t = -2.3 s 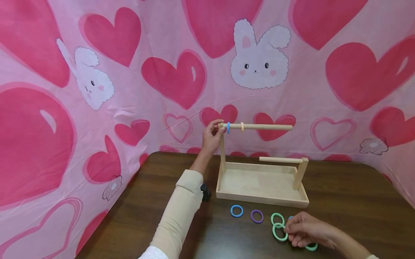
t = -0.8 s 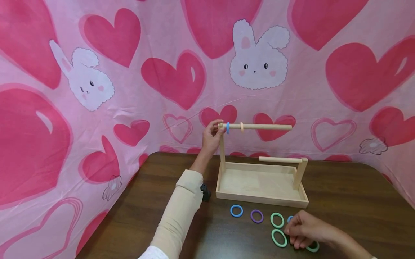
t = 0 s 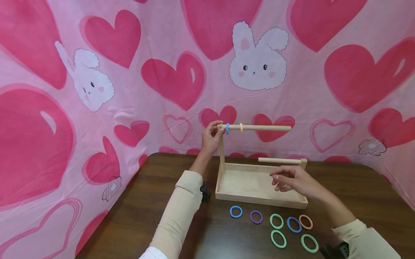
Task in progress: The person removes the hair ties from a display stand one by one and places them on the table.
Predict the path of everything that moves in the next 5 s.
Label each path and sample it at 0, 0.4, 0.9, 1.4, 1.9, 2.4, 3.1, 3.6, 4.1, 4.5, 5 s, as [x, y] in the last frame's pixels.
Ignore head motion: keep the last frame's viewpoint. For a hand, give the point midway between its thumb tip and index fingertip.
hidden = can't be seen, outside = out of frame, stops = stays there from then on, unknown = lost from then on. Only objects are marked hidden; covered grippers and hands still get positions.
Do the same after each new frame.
peach hair tie: [241, 127] [241, 127] [241, 127] [241, 127] [241, 127] [241, 128] [245, 128] [247, 128] [250, 128] [257, 128] [261, 128]
right hand: [274, 179] [265, 158] [256, 145] [249, 138] [244, 133] [240, 132] [243, 132] [247, 133] [251, 132] [255, 131] [259, 131]

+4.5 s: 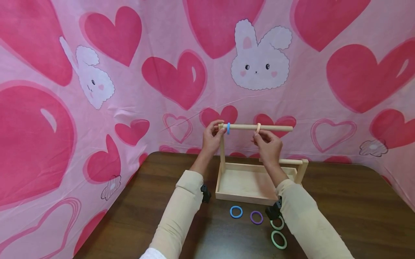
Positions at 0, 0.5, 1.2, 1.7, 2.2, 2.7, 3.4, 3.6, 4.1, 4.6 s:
peach hair tie: [258, 128] [263, 128] [270, 128] [278, 128] [287, 128] [292, 129] [300, 131] [301, 133] [292, 146] [282, 163]
right hand: [256, 131] [261, 131] [268, 131] [277, 131] [285, 131] [292, 131] [301, 133] [302, 135] [296, 151] [287, 169]

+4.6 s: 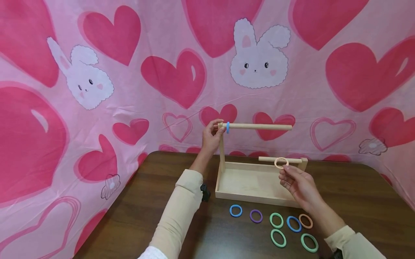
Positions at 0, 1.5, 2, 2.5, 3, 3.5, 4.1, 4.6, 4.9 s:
peach hair tie: [281, 163] [250, 229] [247, 236] stops
right hand: [286, 168] [256, 234] [251, 241] [254, 242] [255, 222] [247, 196] [239, 162] [235, 144] [233, 137]

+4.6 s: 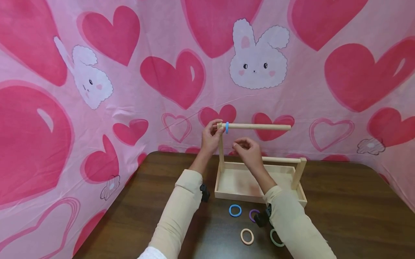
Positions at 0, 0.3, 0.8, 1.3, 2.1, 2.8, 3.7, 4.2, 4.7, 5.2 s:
light blue hair tie: [227, 127] [227, 127] [227, 127] [227, 126] [231, 127] [239, 127] [259, 126] [270, 126] [280, 126] [292, 126]
right hand: [235, 144] [232, 137] [227, 132] [227, 129] [231, 131] [240, 130] [259, 130] [271, 130] [281, 130] [294, 130]

